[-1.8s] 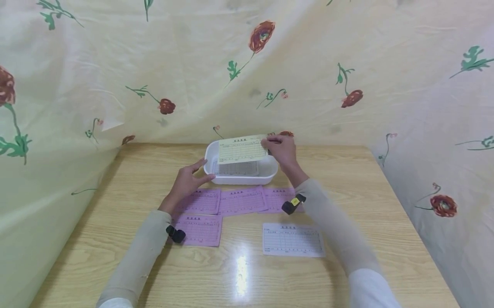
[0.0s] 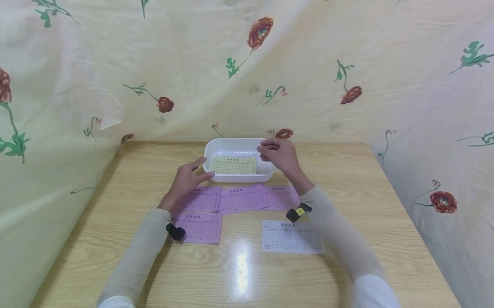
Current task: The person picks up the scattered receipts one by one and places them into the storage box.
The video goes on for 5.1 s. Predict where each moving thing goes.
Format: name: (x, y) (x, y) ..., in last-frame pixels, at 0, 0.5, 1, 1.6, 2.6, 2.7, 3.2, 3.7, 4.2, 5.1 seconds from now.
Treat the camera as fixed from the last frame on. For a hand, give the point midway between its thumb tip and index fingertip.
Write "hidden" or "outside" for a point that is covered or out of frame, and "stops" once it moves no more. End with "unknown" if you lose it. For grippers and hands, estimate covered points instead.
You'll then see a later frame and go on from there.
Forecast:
pink receipt: (283, 198) (283, 198) (283, 198) (283, 198) (283, 195) (282, 195) (284, 192) (288, 190) (288, 183) (284, 174)
right hand: (268, 147) (290, 156) (308, 172) (314, 185) (311, 189) (311, 189) (314, 188) (323, 186) (327, 181) (323, 172)

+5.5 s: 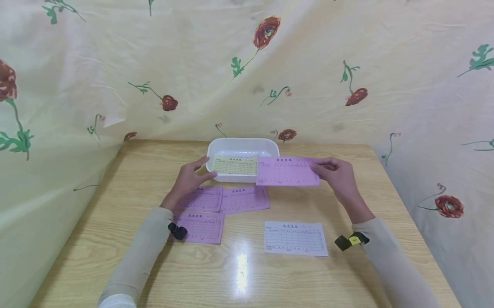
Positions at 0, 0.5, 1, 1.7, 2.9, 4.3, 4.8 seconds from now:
pink receipt: (288, 171) (278, 158) (265, 150) (246, 151) (233, 164) stops
right hand: (320, 164) (310, 151) (296, 143) (275, 144) (260, 153) (320, 187) (329, 211)

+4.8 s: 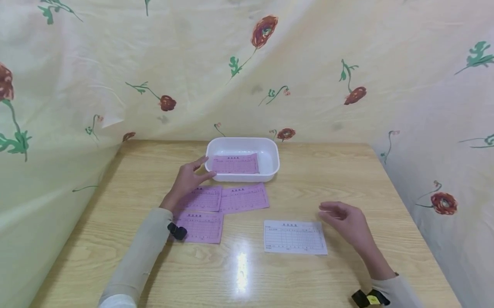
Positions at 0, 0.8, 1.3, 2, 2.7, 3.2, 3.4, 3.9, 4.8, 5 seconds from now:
white receipt: (295, 237) (295, 237) (294, 236) (297, 238) (294, 226) (294, 216) (293, 209) (285, 190) (267, 154) (264, 149)
right hand: (328, 209) (328, 223) (326, 227) (325, 226) (326, 217) (326, 206) (326, 200) (318, 182) (301, 148) (296, 143)

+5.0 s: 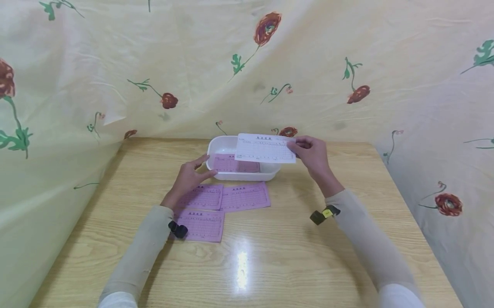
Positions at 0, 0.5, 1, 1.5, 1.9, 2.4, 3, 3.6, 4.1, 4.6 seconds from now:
white receipt: (266, 148) (253, 148) (240, 155) (238, 159) (236, 164) stops
right hand: (298, 142) (284, 142) (269, 146) (264, 150) (269, 143) (280, 139) (282, 175) (277, 189) (272, 189) (270, 190)

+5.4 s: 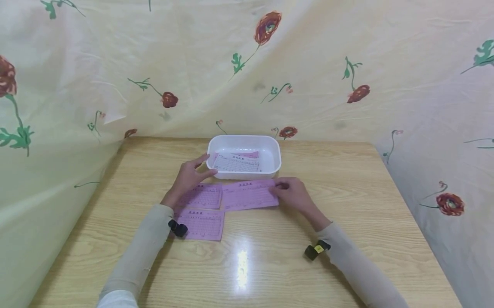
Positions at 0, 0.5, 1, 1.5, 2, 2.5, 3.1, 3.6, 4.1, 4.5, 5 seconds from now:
pink receipt: (250, 195) (256, 191) (257, 179) (254, 166) (254, 155) (248, 148) (237, 158) stops
right hand: (278, 188) (285, 186) (288, 176) (287, 164) (285, 151) (277, 143) (264, 150) (264, 150) (268, 143) (264, 159) (254, 182)

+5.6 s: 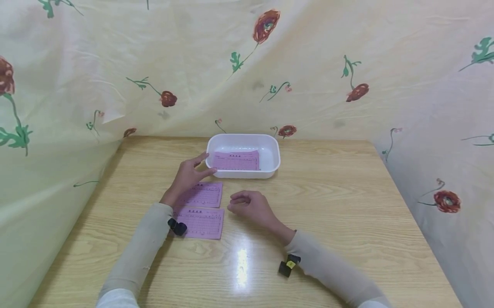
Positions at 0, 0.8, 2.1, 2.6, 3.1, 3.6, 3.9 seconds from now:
right hand: (237, 203) (231, 212) (228, 213) (226, 217) (227, 219) (229, 221) (229, 217)

